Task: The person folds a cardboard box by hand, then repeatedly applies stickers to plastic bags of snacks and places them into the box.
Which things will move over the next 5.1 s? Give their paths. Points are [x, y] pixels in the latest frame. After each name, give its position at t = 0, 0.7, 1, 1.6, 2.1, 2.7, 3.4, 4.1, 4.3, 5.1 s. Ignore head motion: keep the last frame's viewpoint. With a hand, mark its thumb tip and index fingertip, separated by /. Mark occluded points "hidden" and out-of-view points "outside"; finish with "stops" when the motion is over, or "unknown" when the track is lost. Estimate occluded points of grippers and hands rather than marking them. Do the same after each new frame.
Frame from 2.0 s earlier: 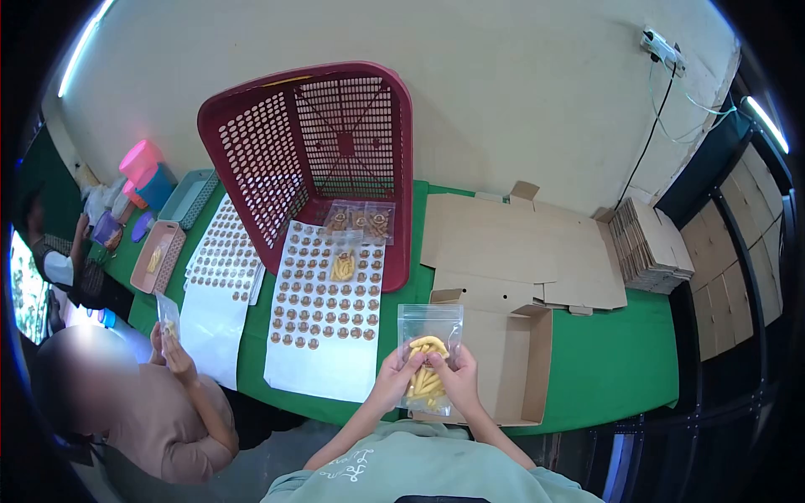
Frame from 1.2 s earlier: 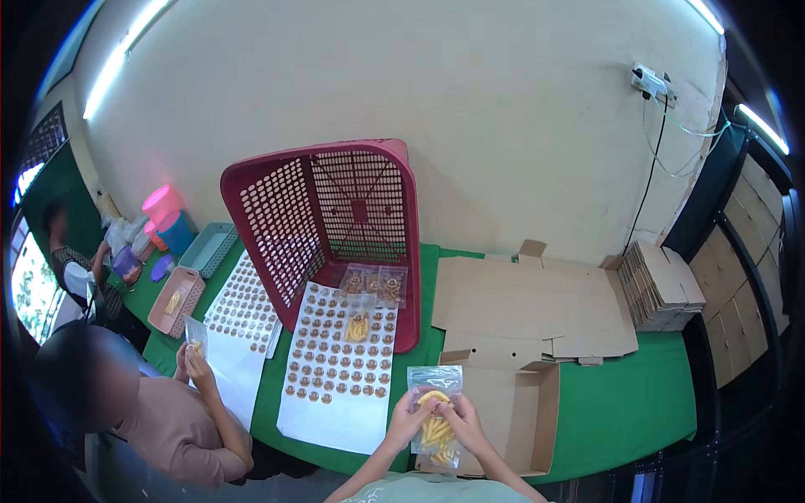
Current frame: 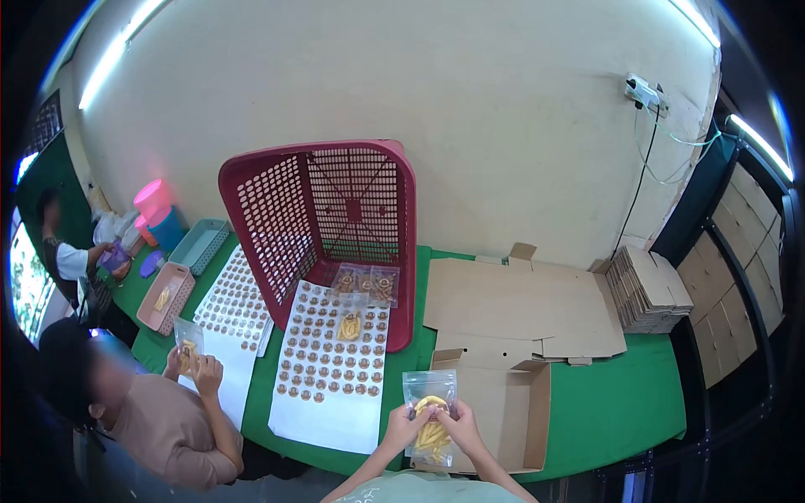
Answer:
clear zip bag of yellow snack sticks: [430, 414] [446, 402] [440, 401] [424, 407] [434, 401] [442, 390] [439, 395] [445, 407] [443, 410] [434, 408]
left hand: [431, 409]/[432, 404] [438, 419]/[437, 416] [432, 416]/[434, 417] [419, 413]/[422, 412] [430, 412]/[425, 408] [436, 393]/[433, 394] [434, 399]/[431, 396] [443, 417]/[443, 405] [438, 415]/[437, 409] [434, 405]/[434, 402]
right hand: [437, 410]/[436, 404] [451, 402]/[451, 400] [442, 413]/[440, 408] [437, 414]/[431, 413] [441, 400]/[437, 402] [444, 395]/[446, 386] [445, 408]/[444, 396] [453, 404]/[449, 407] [450, 408]/[444, 409] [439, 417]/[438, 409]

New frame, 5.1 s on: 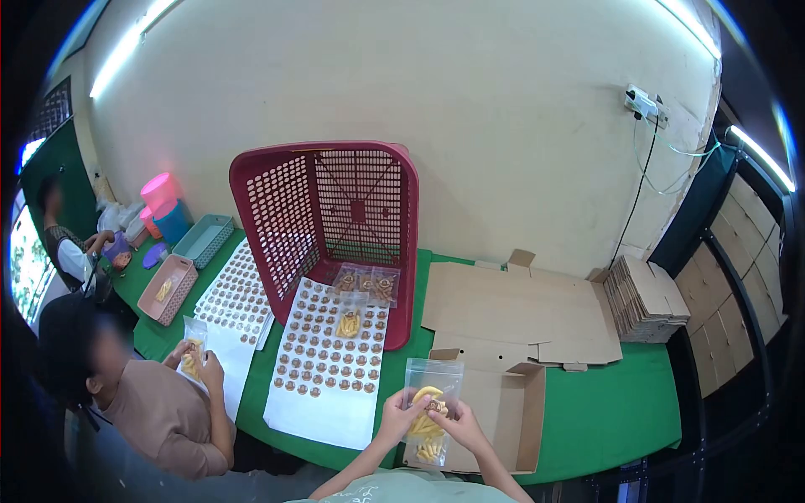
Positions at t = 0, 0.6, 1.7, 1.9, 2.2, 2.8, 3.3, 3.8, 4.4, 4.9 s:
clear zip bag of yellow snack sticks: [429, 402] [428, 390] [429, 400] [432, 400] [438, 400] [406, 387] [367, 398] [322, 390] [336, 438] [443, 440]
left hand: [429, 398]/[429, 397] [422, 381]/[424, 380] [428, 395]/[432, 393] [430, 396]/[434, 392] [433, 405]/[437, 395] [375, 362]/[386, 374] [364, 381]/[366, 384] [309, 365]/[309, 372] [316, 416]/[319, 416] [441, 441]/[440, 430]
right hand: [433, 411]/[432, 404] [432, 403]/[434, 398] [433, 407]/[435, 401] [435, 410]/[438, 400] [443, 404]/[443, 398] [422, 404]/[434, 384] [376, 392]/[383, 389] [350, 403]/[359, 404] [364, 447]/[370, 448] [448, 439]/[448, 435]

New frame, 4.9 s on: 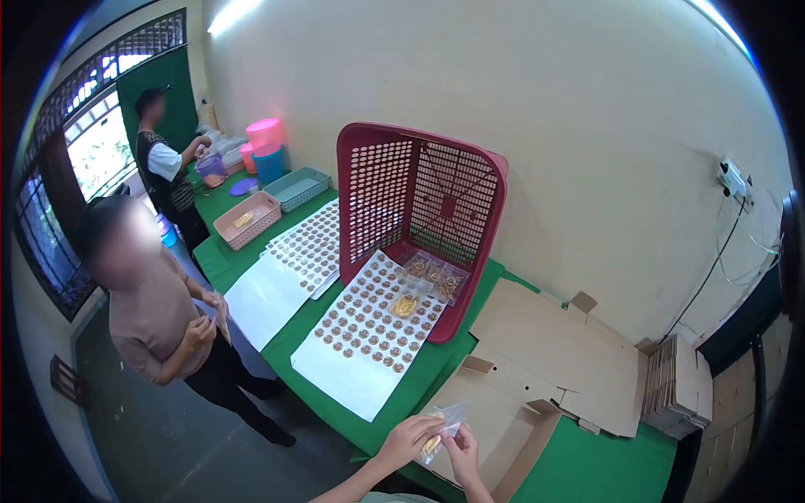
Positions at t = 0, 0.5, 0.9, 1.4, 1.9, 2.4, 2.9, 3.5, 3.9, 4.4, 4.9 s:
clear zip bag of yellow snack sticks: [438, 434] [426, 461] [420, 449] [469, 442] [461, 441] [480, 440] [488, 444] [470, 443] [459, 446] [448, 445] [446, 443]
left hand: [436, 434]/[440, 423] [436, 440]/[434, 444] [421, 430]/[422, 436] [471, 469]/[462, 446] [456, 463]/[464, 462] [475, 472]/[472, 480] [472, 473]/[471, 474] [447, 453]/[445, 449] [439, 454]/[441, 437] [434, 455]/[446, 430] [445, 417]/[446, 407]
right hand: [443, 435]/[445, 432] [442, 455]/[453, 459] [450, 470]/[456, 471] [511, 455]/[502, 452] [483, 476]/[479, 478] [487, 470]/[482, 477] [482, 476]/[476, 472] [462, 460]/[460, 456] [470, 449]/[470, 448] [447, 448]/[460, 434] [433, 455]/[452, 433]

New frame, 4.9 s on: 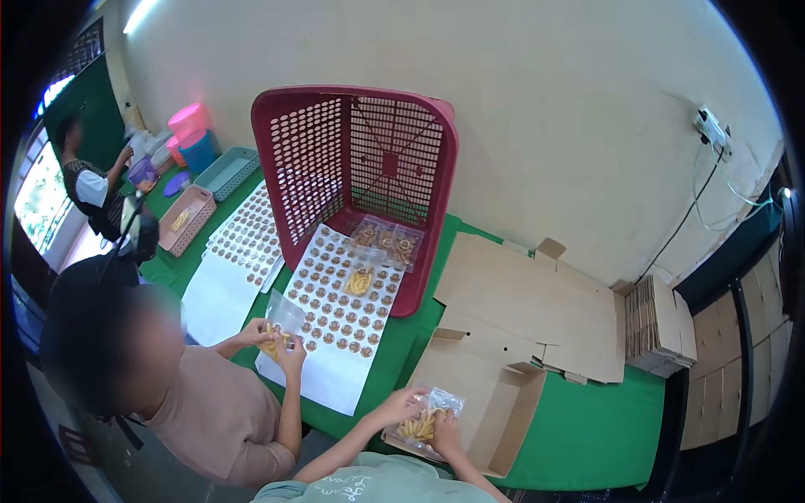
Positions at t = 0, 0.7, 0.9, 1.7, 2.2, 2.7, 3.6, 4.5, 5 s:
clear zip bag of yellow snack sticks: [361, 277] [361, 277] [361, 277] [364, 308] [413, 377] [422, 388] [434, 403] [486, 397] [488, 393]
left hand: [426, 404]/[425, 392] [392, 302]/[387, 286] [384, 303]/[371, 281] [365, 322]/[347, 303] [412, 403]/[405, 384] [403, 410]/[398, 424] [423, 417]/[423, 425] [453, 414]/[451, 428] [454, 418]/[453, 429]
right hand: [424, 438]/[437, 412] [478, 416]/[485, 413] [471, 411]/[477, 408] [453, 418]/[460, 411] [435, 422]/[432, 418] [428, 419]/[420, 427] [442, 422]/[432, 425] [470, 427]/[464, 431] [471, 430]/[465, 429]

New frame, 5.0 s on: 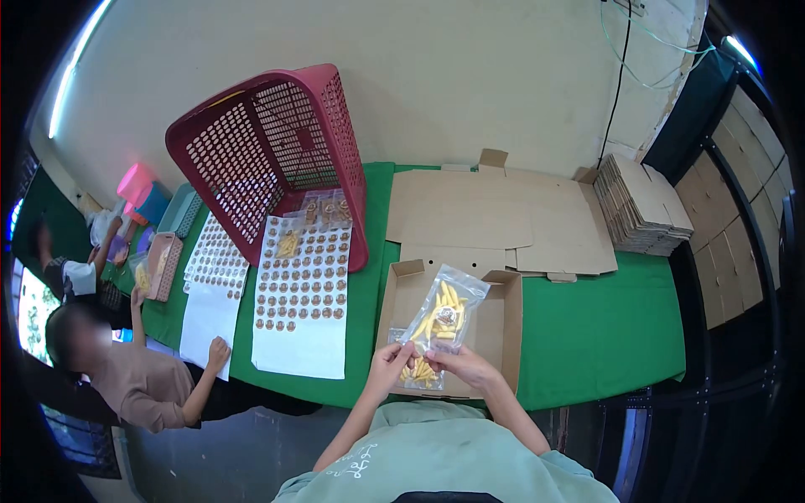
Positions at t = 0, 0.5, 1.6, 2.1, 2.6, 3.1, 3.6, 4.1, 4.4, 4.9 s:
clear zip bag of yellow snack sticks: [447, 312] [449, 310] [467, 308] [449, 314] [437, 322] [418, 342] [427, 331] [430, 330] [435, 329] [422, 328]
left hand: [411, 345]/[417, 358] [421, 346]/[424, 354] [426, 339]/[429, 349] [422, 343]/[423, 353] [415, 353]/[419, 342] [412, 332]/[420, 331] [420, 337]/[423, 329] [426, 333]/[429, 328] [430, 336]/[432, 333] [420, 330]/[420, 328]
right hand: [430, 352]/[427, 354] [439, 346]/[434, 346] [441, 341]/[438, 342] [438, 348]/[433, 350] [439, 345]/[436, 339] [429, 343]/[428, 333] [431, 332]/[431, 326] [435, 337]/[434, 331] [445, 331]/[441, 323] [422, 343]/[425, 323]

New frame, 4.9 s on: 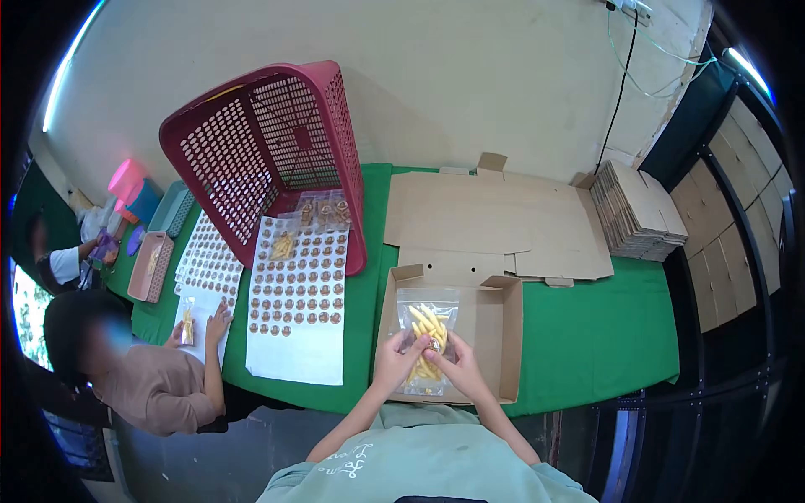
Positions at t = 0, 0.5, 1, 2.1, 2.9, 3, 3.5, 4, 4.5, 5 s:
clear zip bag of yellow snack sticks: [428, 336] [432, 335] [440, 338] [443, 334] [437, 336] [444, 336] [442, 336] [395, 347] [358, 338] [309, 324]
left hand: [426, 338]/[426, 335] [428, 344]/[428, 336] [434, 352]/[435, 340] [434, 339]/[435, 338] [416, 332]/[423, 341] [424, 336]/[427, 342] [419, 333]/[422, 332] [395, 317]/[393, 321] [364, 310]/[367, 311] [288, 283]/[298, 290]
right hand: [429, 352]/[431, 330] [440, 350]/[438, 334] [449, 339]/[442, 337] [447, 350]/[447, 335] [443, 351]/[440, 337] [445, 346]/[444, 333] [446, 342]/[443, 336] [430, 343]/[440, 325] [377, 335]/[385, 336] [350, 366]/[358, 363]

